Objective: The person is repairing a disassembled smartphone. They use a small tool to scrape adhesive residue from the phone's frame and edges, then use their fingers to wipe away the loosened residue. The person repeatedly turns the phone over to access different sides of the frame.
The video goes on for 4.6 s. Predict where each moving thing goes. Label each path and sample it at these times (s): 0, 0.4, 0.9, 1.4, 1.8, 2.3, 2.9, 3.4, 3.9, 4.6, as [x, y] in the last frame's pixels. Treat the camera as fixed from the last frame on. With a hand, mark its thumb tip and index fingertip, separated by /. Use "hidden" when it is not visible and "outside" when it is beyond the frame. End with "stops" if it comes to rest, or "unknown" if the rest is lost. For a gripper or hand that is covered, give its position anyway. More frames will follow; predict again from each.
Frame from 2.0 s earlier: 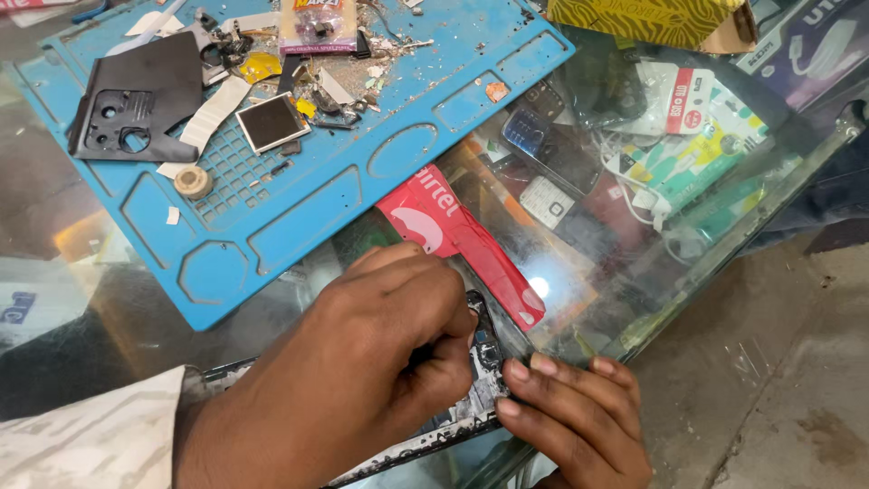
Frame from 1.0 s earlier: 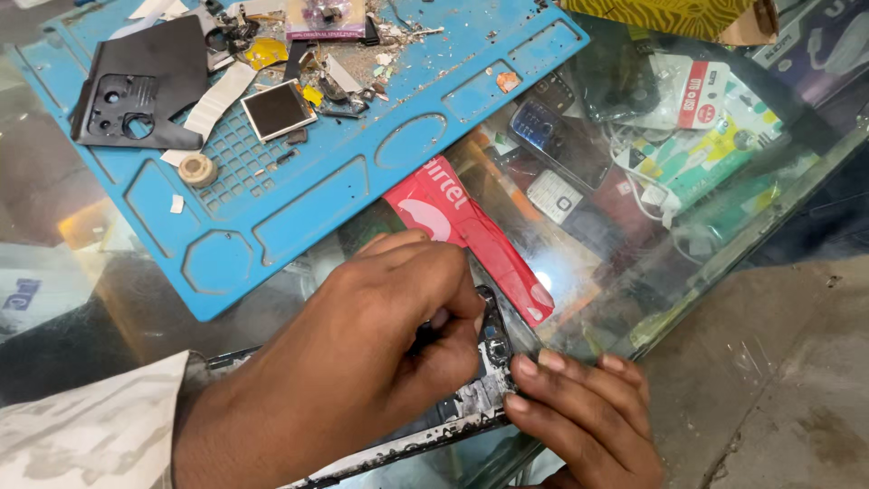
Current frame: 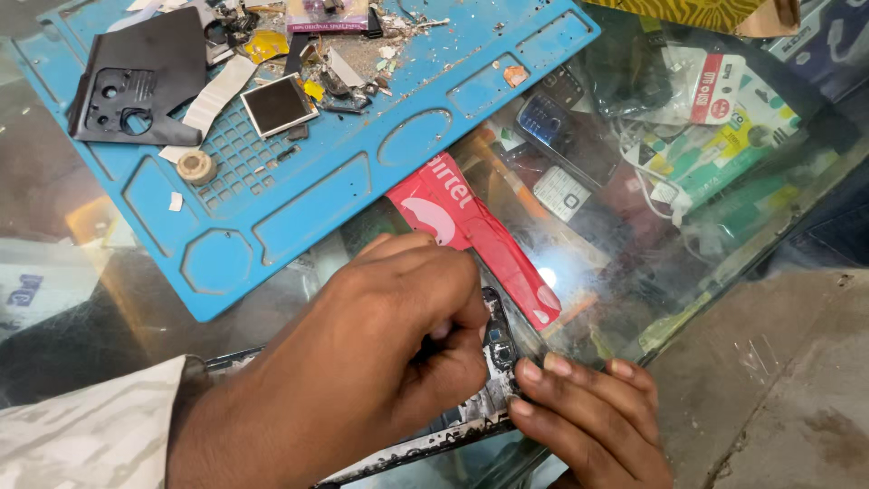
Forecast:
left hand: [464, 348]/[450, 338] [467, 355]/[453, 337] [485, 326]/[445, 316] [470, 338]/[468, 320] [434, 334]/[464, 329] [421, 320]/[452, 313] [431, 331]/[472, 313] [424, 334]/[468, 320] [430, 334]/[472, 321] [457, 361]/[480, 320]
right hand: [537, 411]/[521, 407] [535, 417]/[521, 411] [536, 418]/[521, 410] [505, 462]/[520, 405] [501, 462]/[522, 404] [499, 467]/[522, 400] [505, 469]/[521, 401] [500, 463]/[521, 401] [506, 463]/[520, 399] [506, 467]/[522, 397]

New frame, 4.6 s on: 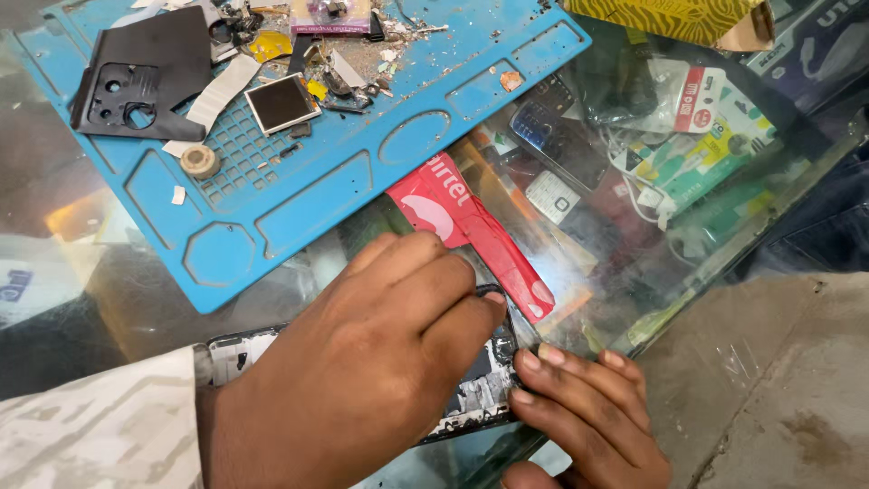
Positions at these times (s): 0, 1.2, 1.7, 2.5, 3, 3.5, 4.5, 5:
left hand: [465, 358]/[489, 317] [434, 347]/[484, 321] [438, 358]/[485, 334] [486, 341]/[507, 294] [480, 332]/[503, 289] [481, 335]/[507, 288] [465, 357]/[497, 299] [469, 379]/[499, 321]
right hand: [511, 464]/[524, 396] [512, 463]/[524, 398] [513, 460]/[525, 396] [511, 460]/[523, 399] [513, 461]/[523, 397] [513, 460]/[525, 399] [509, 453]/[523, 398] [533, 415]/[519, 402]

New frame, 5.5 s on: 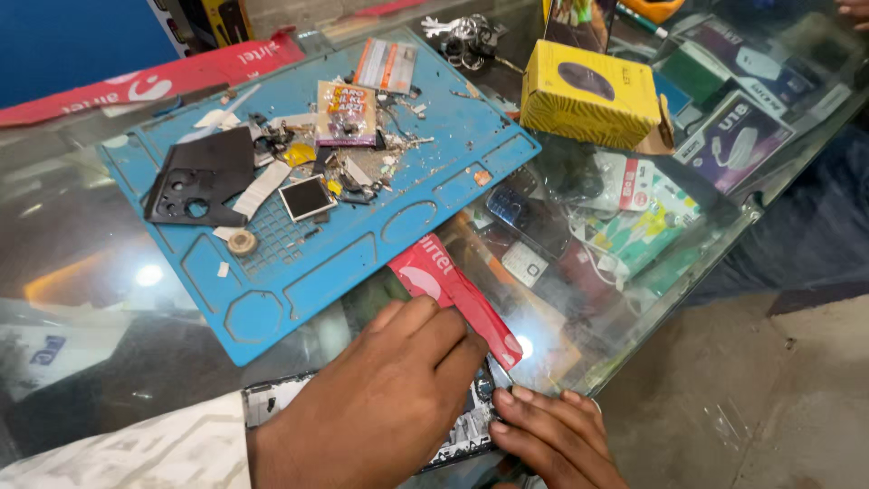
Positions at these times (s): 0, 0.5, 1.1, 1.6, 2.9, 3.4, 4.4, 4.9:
disassembled smartphone frame: [372, 421] [383, 429] [388, 436] [397, 436] [406, 430] [404, 436] [401, 442] [407, 438]
small thin scraping tool: hidden hidden hidden [438, 348] [454, 331] [458, 328] [459, 329] [467, 328]
left hand: [456, 392]/[472, 361] [467, 388]/[462, 367] [462, 375]/[467, 353] [469, 361]/[458, 357] [459, 330]/[457, 336] stops
right hand: [492, 481]/[505, 429] [488, 418]/[503, 366] [491, 393]/[487, 355] [526, 380]/[494, 362] [537, 373]/[493, 368] [520, 391]/[497, 390] [541, 392]/[501, 386] [537, 398]/[510, 381]

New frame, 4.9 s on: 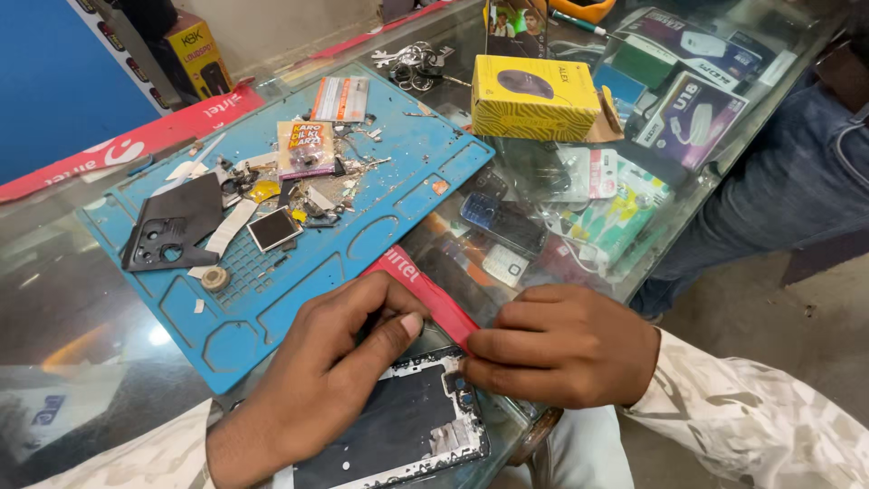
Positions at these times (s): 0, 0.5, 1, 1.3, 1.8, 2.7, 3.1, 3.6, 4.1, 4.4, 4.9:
disassembled smartphone frame: [371, 428] [372, 430] [368, 440] [362, 443] [361, 444] [356, 438] [356, 437] [361, 436] [358, 432] [363, 425] [380, 417]
small thin scraping tool: [418, 318] [419, 316] [414, 318] [414, 325] [408, 324] [407, 319] [411, 319] [414, 315] [409, 312] stops
left hand: [415, 324]/[410, 331] [413, 322]/[409, 323] [408, 320]/[400, 326] [405, 321]/[397, 326] [396, 321]/[400, 318] [400, 317]/[396, 318] [398, 315]/[394, 316] [402, 309]/[396, 314] [402, 311]/[405, 304] [397, 310]/[398, 313] [389, 311]/[396, 310]
right hand: [494, 376]/[463, 362] [494, 384]/[464, 373] [493, 383]/[461, 387] [494, 386]/[462, 390] [511, 378]/[463, 375] [502, 390]/[456, 367] [484, 433]/[461, 368] [485, 424]/[478, 375] [461, 407]/[464, 370] [470, 403]/[467, 350] [465, 388]/[466, 336]

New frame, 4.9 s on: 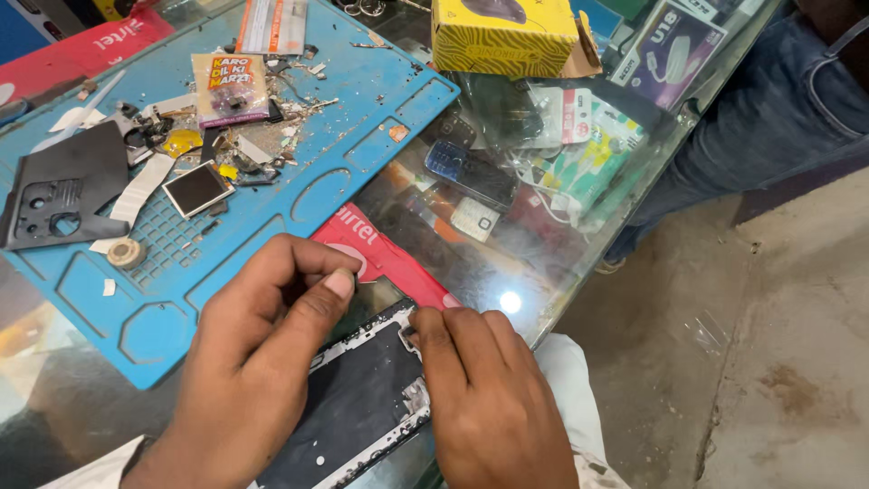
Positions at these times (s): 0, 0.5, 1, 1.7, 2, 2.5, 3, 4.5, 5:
disassembled smartphone frame: [333, 405] [340, 406] [345, 407] [344, 404] [344, 402] [339, 402] [339, 401] [330, 453] [332, 433]
small thin scraping tool: [357, 280] [357, 281] [358, 284] [360, 283] [363, 281] [362, 281] [362, 279] [332, 288] [338, 283]
left hand: [338, 286]/[348, 284] [334, 288]/[345, 284] [336, 291]/[346, 285] [341, 290]/[349, 286] [342, 290]/[350, 285] [342, 290]/[349, 287] [343, 288]/[350, 286] [317, 286]/[323, 281] [323, 290]/[331, 287]
right hand: [429, 366]/[428, 310] [429, 358]/[428, 305] [430, 368]/[426, 313] [427, 357]/[427, 307] [428, 357]/[428, 309] [428, 359]/[423, 306] [426, 361]/[417, 308] [398, 368]/[413, 337] [407, 357]/[417, 335]

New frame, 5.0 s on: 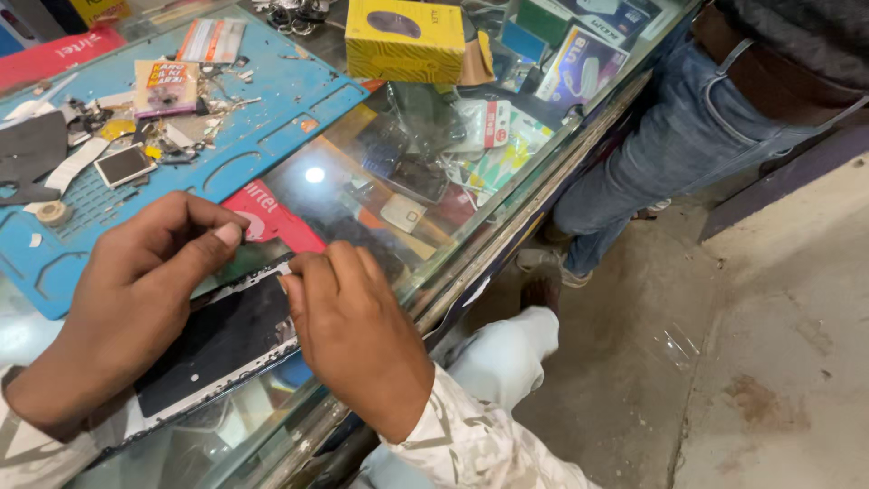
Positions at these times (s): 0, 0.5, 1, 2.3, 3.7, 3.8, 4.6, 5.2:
disassembled smartphone frame: [206, 345] [247, 312] [256, 300] [264, 307] [242, 375] [247, 375] [227, 370] [230, 372]
small thin scraping tool: [244, 238] [257, 246] [266, 255] [276, 265] [236, 240] [239, 240] [248, 264] [249, 266]
left hand: [227, 240]/[240, 242] [235, 248]/[243, 243] [250, 259]/[255, 249] [256, 264]/[257, 254] [217, 242]/[230, 244] [223, 247]/[231, 245] [250, 284]/[249, 256] [252, 282]/[249, 255]
right hand: [285, 291]/[298, 274] [295, 294]/[306, 267] [304, 299]/[318, 268] [315, 301]/[321, 283] [348, 299]/[352, 277] [356, 299]/[372, 274] [308, 374]/[333, 319] [315, 368]/[334, 322]

